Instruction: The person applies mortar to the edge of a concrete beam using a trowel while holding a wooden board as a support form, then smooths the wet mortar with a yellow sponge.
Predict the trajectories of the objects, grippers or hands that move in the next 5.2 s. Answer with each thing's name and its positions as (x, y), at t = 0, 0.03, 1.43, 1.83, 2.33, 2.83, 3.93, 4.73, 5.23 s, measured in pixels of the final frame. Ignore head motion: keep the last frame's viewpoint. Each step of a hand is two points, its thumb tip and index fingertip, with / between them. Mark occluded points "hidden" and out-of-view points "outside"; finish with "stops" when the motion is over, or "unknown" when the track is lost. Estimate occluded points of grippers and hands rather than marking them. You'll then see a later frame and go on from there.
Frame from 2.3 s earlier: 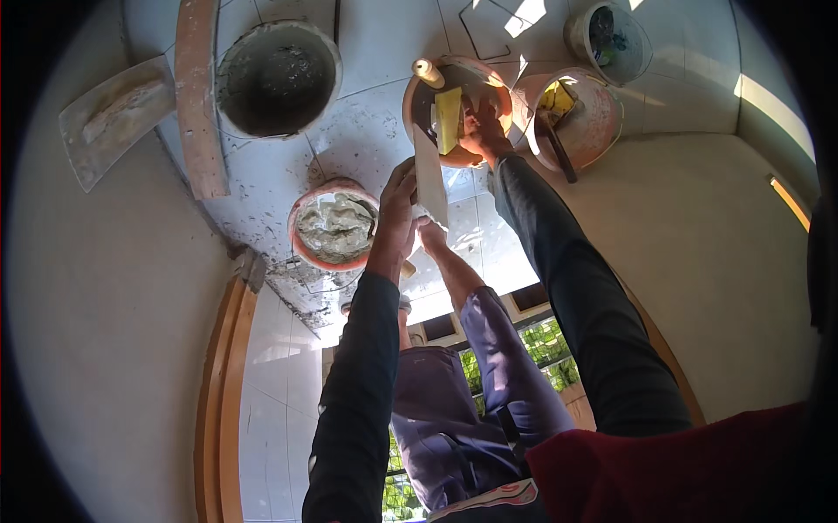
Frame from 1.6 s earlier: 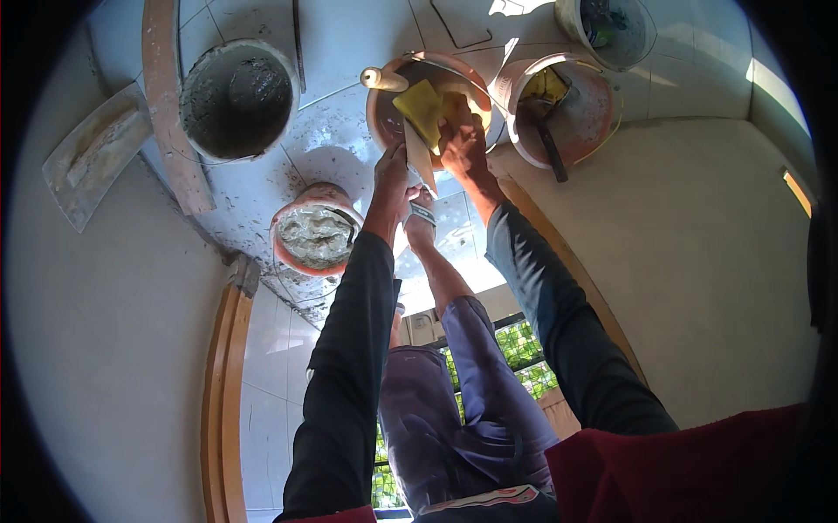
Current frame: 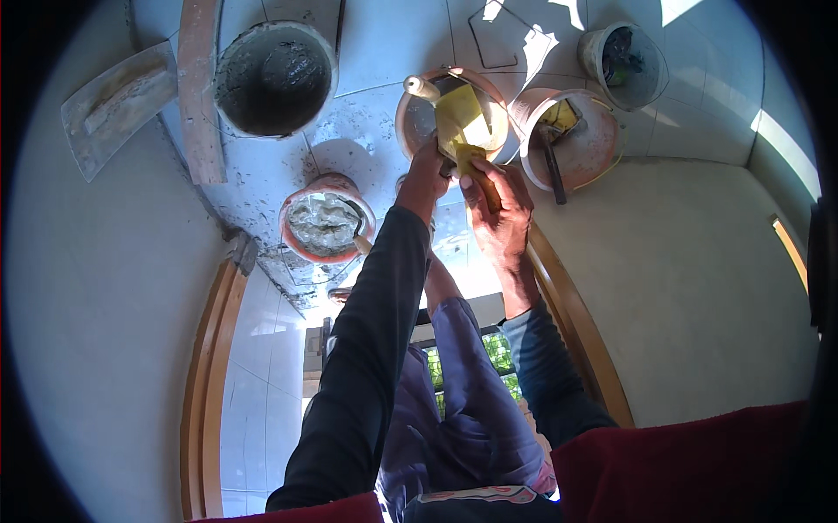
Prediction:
rectangular wooden float board: (450, 136) (451, 137) (443, 162) (439, 158) (468, 162) (481, 180) (324, 292) (346, 318) (338, 320)
pointed trowel with wooden handle: (359, 233) (359, 233) (359, 233) (359, 233) (359, 233) (359, 233) (381, 211) (360, 224) (364, 226)
yellow sponge: (477, 170) (475, 168) (476, 149) (467, 141) (467, 134) stops
left hand: (444, 133)/(455, 136) (444, 134)/(456, 137) (431, 162)/(435, 156) (429, 151)/(436, 139) (440, 129)/(438, 122) (458, 131)/(459, 132) (322, 301)/(310, 284) (342, 327)/(342, 305) (331, 327)/(329, 310)
right hand: (459, 182)/(468, 164) (461, 176)/(467, 159) (471, 133)/(475, 132) (460, 143)/(471, 134) (493, 180)/(486, 169) (509, 193)/(499, 179) (392, 232)/(393, 226) (366, 231)/(383, 240) (376, 245)/(392, 241)

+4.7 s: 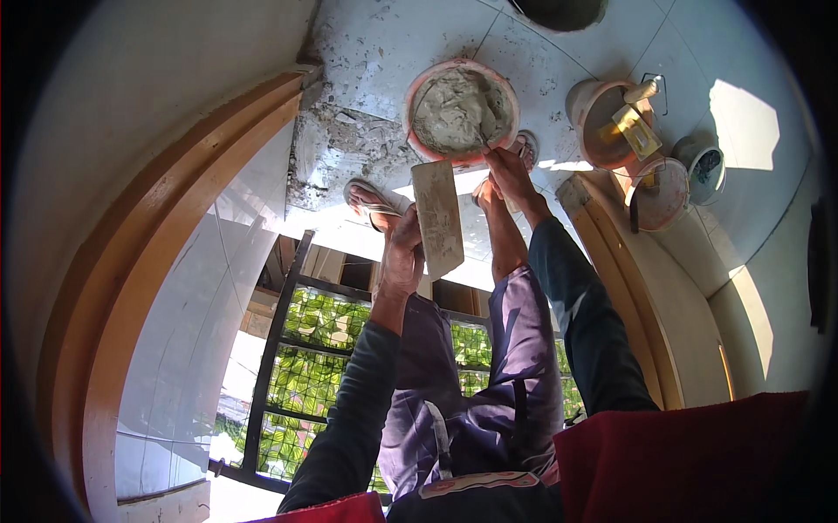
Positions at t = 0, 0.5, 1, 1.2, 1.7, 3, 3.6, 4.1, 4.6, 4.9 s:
rectangular wooden float board: (437, 218) (422, 217) (418, 228) (418, 224) (474, 219) (195, 507) (203, 518) outside outside outside
pointed trowel with wooden handle: (483, 139) (491, 144) (491, 144) (503, 156) (570, 426) outside hidden outside hidden outside
left hand: (428, 227)/(437, 202) (408, 220)/(415, 200) (406, 232)/(411, 212) (409, 226)/(413, 210) (443, 238)/(488, 203) (200, 512)/(184, 496) (208, 519)/(193, 511) outside/(191, 522) outside outside
right hand: (485, 149)/(488, 168) (491, 167)/(497, 175) (501, 167)/(502, 179) (517, 192)/(517, 187) (597, 396)/(616, 374) unknown

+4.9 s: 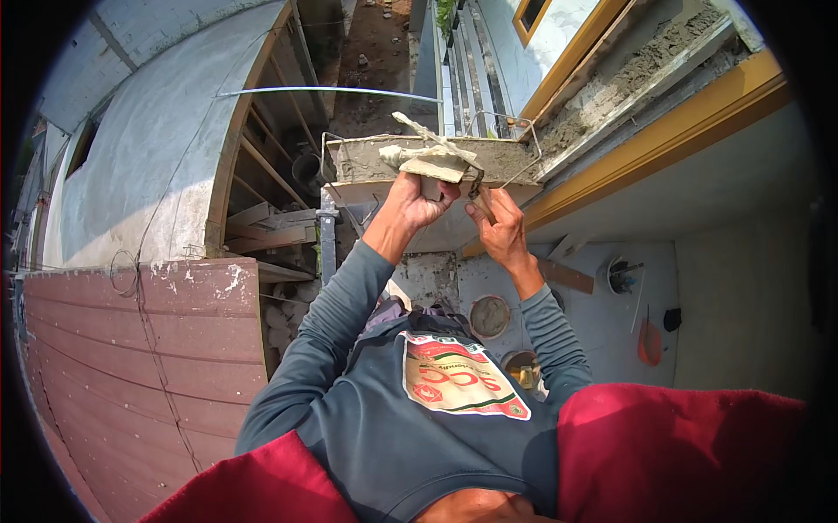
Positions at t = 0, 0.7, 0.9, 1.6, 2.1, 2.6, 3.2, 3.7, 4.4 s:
rectangular wooden float board: (436, 163) (414, 143) (414, 141) (428, 156) (423, 134) (399, 144) (401, 157) (411, 160) (414, 195)
pointed trowel with wooden handle: (452, 150) (487, 166) (503, 168) (474, 151) (509, 195) (489, 145) (486, 144) (483, 149) (488, 168)
left hand: (426, 148)/(445, 152) (412, 130)/(431, 132) (409, 131)/(426, 132) (419, 142)/(443, 141) (410, 126)/(433, 122) (391, 133)/(414, 129) (384, 151)/(410, 142) (397, 151)/(419, 143) (396, 193)/(416, 182)
right hand: (471, 208)/(480, 196) (507, 227)/(514, 207) (530, 225)/(534, 205) (513, 166)/(488, 178) (557, 202)/(542, 224) (491, 188)/(493, 183) (486, 184)/(485, 194) (491, 194)/(486, 191) (502, 202)/(508, 205)

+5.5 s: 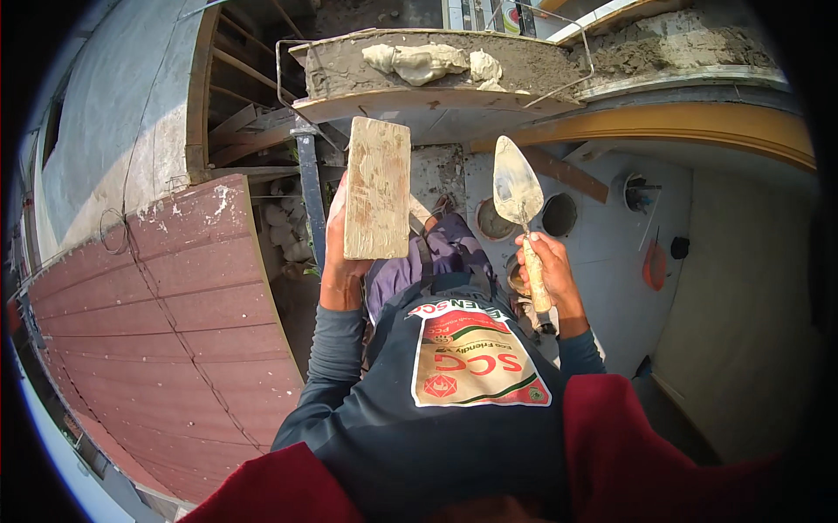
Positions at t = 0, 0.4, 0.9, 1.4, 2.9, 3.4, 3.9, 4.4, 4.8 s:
rectangular wooden float board: (377, 188) (343, 248) (399, 260) (410, 250) (416, 225) (434, 203) (431, 201) (430, 203) (421, 204)
pointed trowel with wooden handle: (520, 207) (496, 224) (515, 248) (487, 246) stops
left hand: (354, 194)/(365, 165) (325, 257)/(328, 240) (386, 268)/(389, 253) (399, 248)/(406, 240) (414, 224)/(412, 225) (430, 202)/(438, 204) (428, 199)/(433, 202) (428, 200)/(431, 202) (412, 197)/(423, 202)
right hand: (532, 233)/(517, 242) (499, 239)/(493, 252) (505, 255)/(500, 266) (477, 252)/(475, 264) (493, 249)/(492, 251) (512, 288)/(512, 290) (519, 288)/(516, 290) (530, 282)/(527, 285) (531, 286)/(532, 290)

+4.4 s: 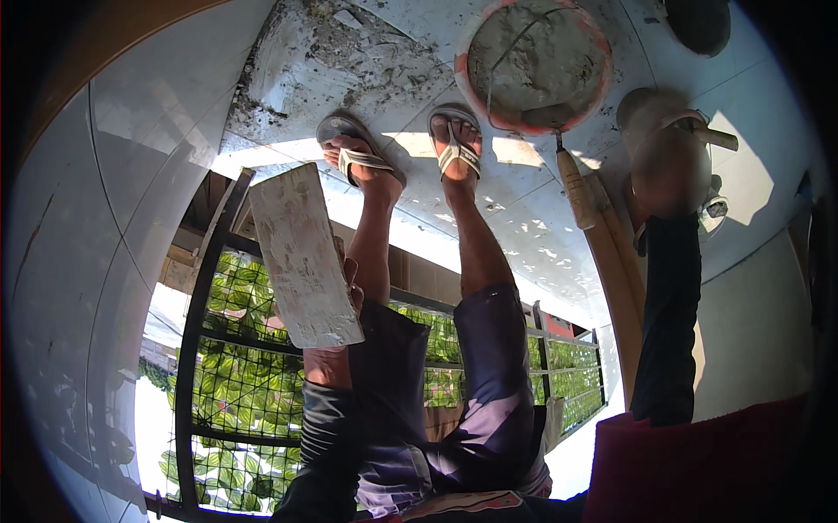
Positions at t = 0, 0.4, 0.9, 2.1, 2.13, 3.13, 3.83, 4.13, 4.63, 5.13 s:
rectangular wooden float board: (305, 258) (300, 261) (298, 275) (266, 324) (266, 324) (271, 303) (309, 407) (310, 491) outside outside
yellow sponge: hidden hidden (613, 160) hidden hidden (329, 85) (392, 232) hidden hidden hidden
left hand: (291, 274)/(314, 236) (264, 299)/(306, 239) (293, 283)/(311, 259) (275, 308)/(279, 289) (275, 309)/(279, 290) (280, 302)/(292, 291) (300, 410)/(321, 400) (296, 495)/(308, 490) outside (290, 522)/(274, 522)
right hand: (670, 132)/(665, 133) (674, 134)/(675, 136) (627, 144)/(622, 129) (338, 135)/(344, 122) (339, 135)/(344, 122) (322, 102)/(338, 82) (389, 302)/(444, 269) unknown

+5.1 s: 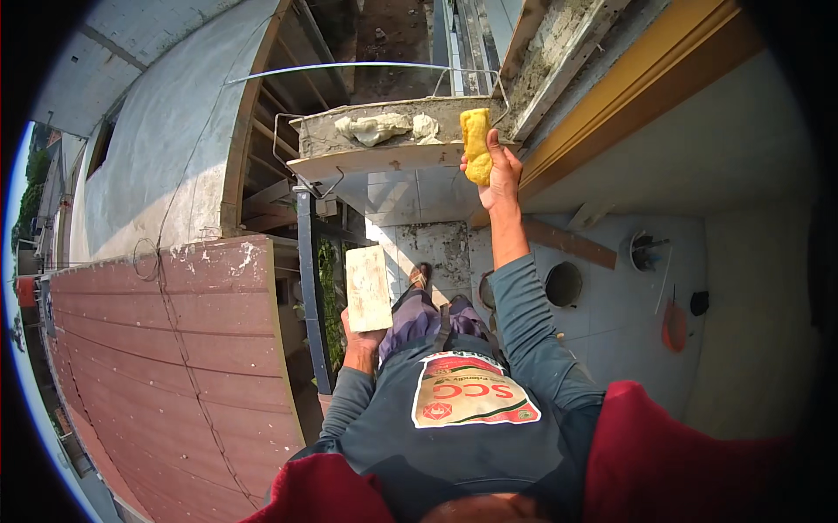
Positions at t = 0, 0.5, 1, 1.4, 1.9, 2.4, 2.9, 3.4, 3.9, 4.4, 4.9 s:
rectangular wooden float board: (368, 288) (378, 270) (386, 280) (388, 281) (390, 282) (401, 295) (415, 282) (418, 272) (414, 270) (431, 278) (427, 277)
yellow sponge: (477, 145) (533, 165) (489, 164) (516, 160) (535, 228) (505, 312) (427, 256) (427, 272) (422, 265) (472, 301) (532, 362)
left hand: (354, 297)/(366, 282) (363, 279)/(378, 265) (368, 287)/(385, 276) unknown
right hand: (494, 132)/(479, 140) (534, 171)/(518, 166) (502, 158)/(495, 168) (530, 154)/(517, 157) (534, 231)/(526, 228) (509, 313)/(504, 309) (422, 261)/(430, 257) (427, 276)/(433, 271) (418, 268)/(428, 261) (467, 300)/(478, 300) (527, 362)/(532, 365)

